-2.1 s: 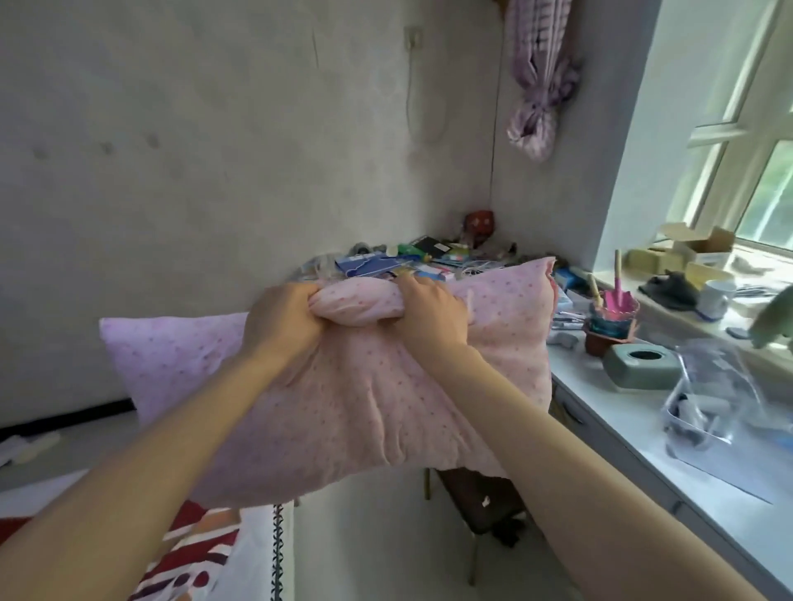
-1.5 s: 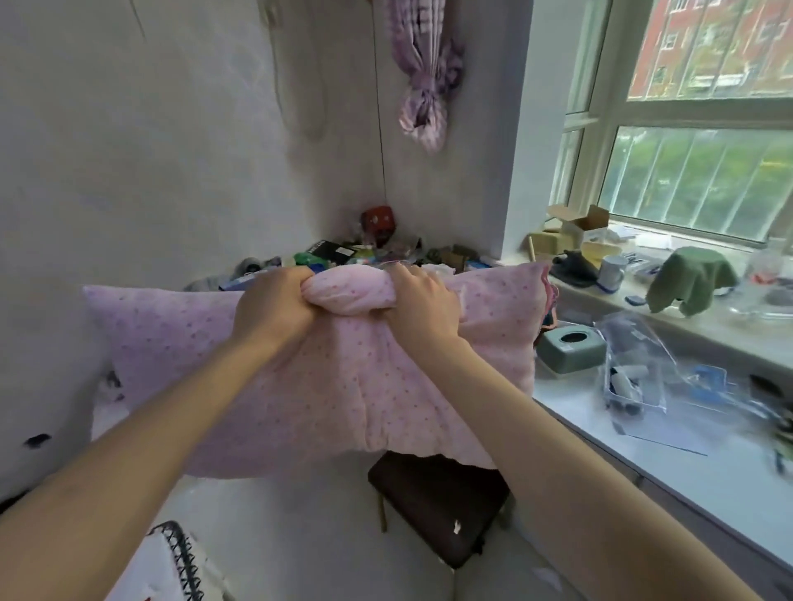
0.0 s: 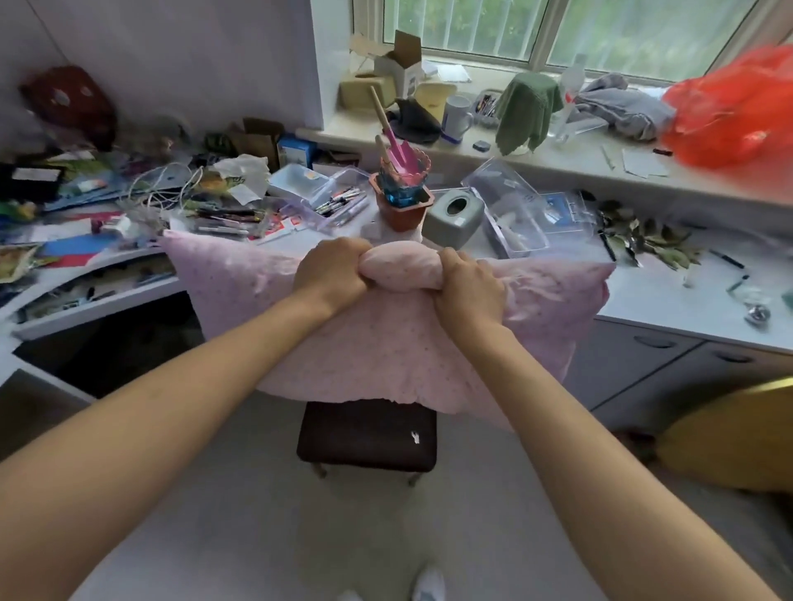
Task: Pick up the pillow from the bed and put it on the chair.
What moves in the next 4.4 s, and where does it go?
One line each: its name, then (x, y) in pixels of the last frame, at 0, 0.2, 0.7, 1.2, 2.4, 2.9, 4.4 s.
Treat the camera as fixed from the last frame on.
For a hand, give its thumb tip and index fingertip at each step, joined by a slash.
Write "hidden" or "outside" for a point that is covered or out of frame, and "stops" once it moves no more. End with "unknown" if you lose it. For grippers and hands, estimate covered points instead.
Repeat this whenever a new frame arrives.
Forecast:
pink dotted pillow: (390, 332) (391, 350) (392, 380) (403, 402) (374, 412) (375, 379) (335, 341)
left hand: (372, 279)/(371, 272) (376, 303)/(373, 296) (373, 351)/(374, 351) (383, 377)/(387, 374) (366, 385)/(368, 382) (370, 354)/(371, 341) (131, 130)/(117, 95)
right hand: (444, 279)/(443, 265) (443, 305)/(442, 292) (440, 355)/(430, 340) (445, 375)/(436, 366) (418, 394)/(416, 386) (408, 363)/(410, 342) (147, 124)/(148, 112)

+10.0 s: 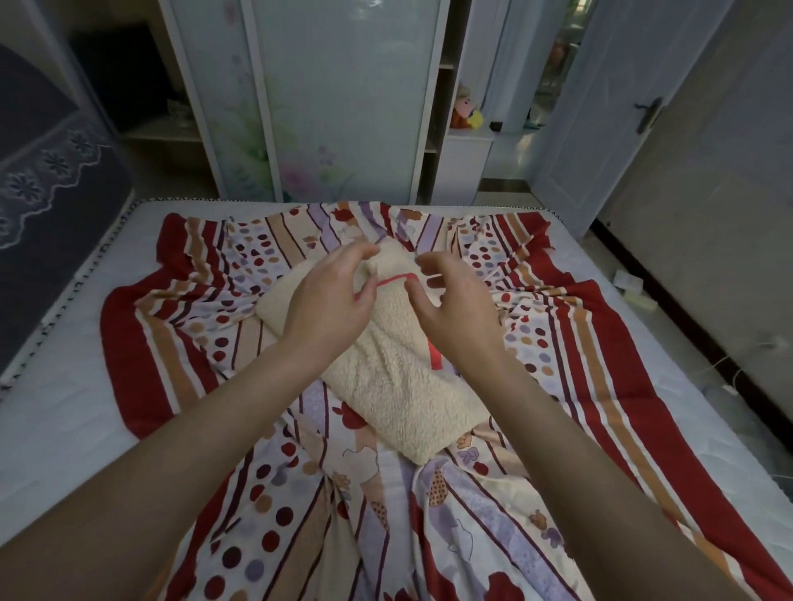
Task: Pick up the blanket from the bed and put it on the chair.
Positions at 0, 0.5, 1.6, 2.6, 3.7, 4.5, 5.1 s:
left hand: (373, 274)/(375, 244) (418, 260)/(415, 233) (375, 322)/(371, 301) (371, 335)/(360, 298) (372, 337)/(362, 320) (376, 342)/(367, 347) (377, 317)/(369, 309)
right hand: (410, 275)/(418, 257) (450, 258)/(454, 240) (390, 318)/(414, 289) (383, 326)/(412, 294) (383, 327)/(406, 304) (388, 341)/(402, 321) (398, 308)/(417, 288)

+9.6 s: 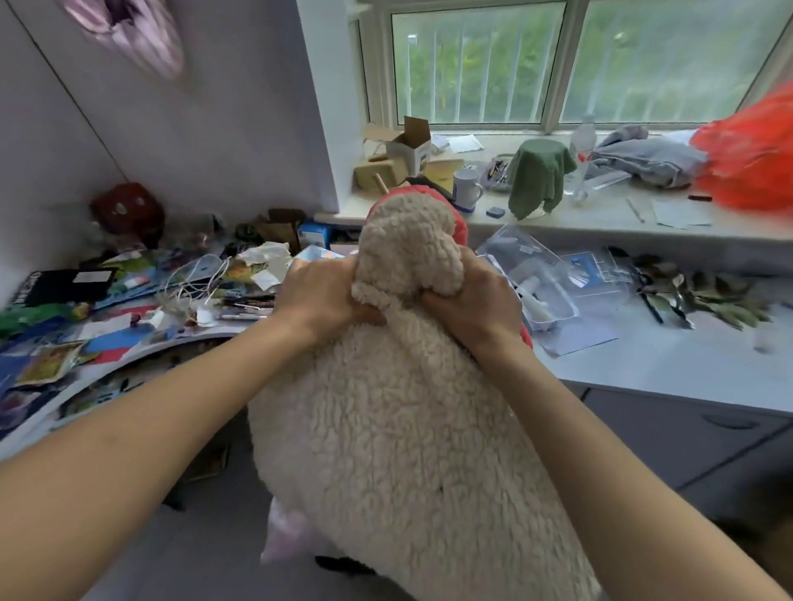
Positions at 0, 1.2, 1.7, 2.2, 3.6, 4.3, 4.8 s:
cream fleece blanket with red trim: (406, 403) (397, 434) (390, 443) (390, 439) (386, 442) (388, 455) (398, 456)
left hand: (393, 307)/(367, 269) (384, 392)/(369, 366) (380, 406)/(372, 383) (379, 407)/(378, 387) (380, 421)/(371, 378) (386, 428)/(379, 377) (405, 434)/(398, 373)
right hand: (422, 286)/(445, 253) (406, 381)/(435, 345) (402, 398)/(433, 365) (402, 405)/(435, 376) (398, 407)/(436, 374) (415, 401)/(470, 373) (427, 401)/(472, 366)

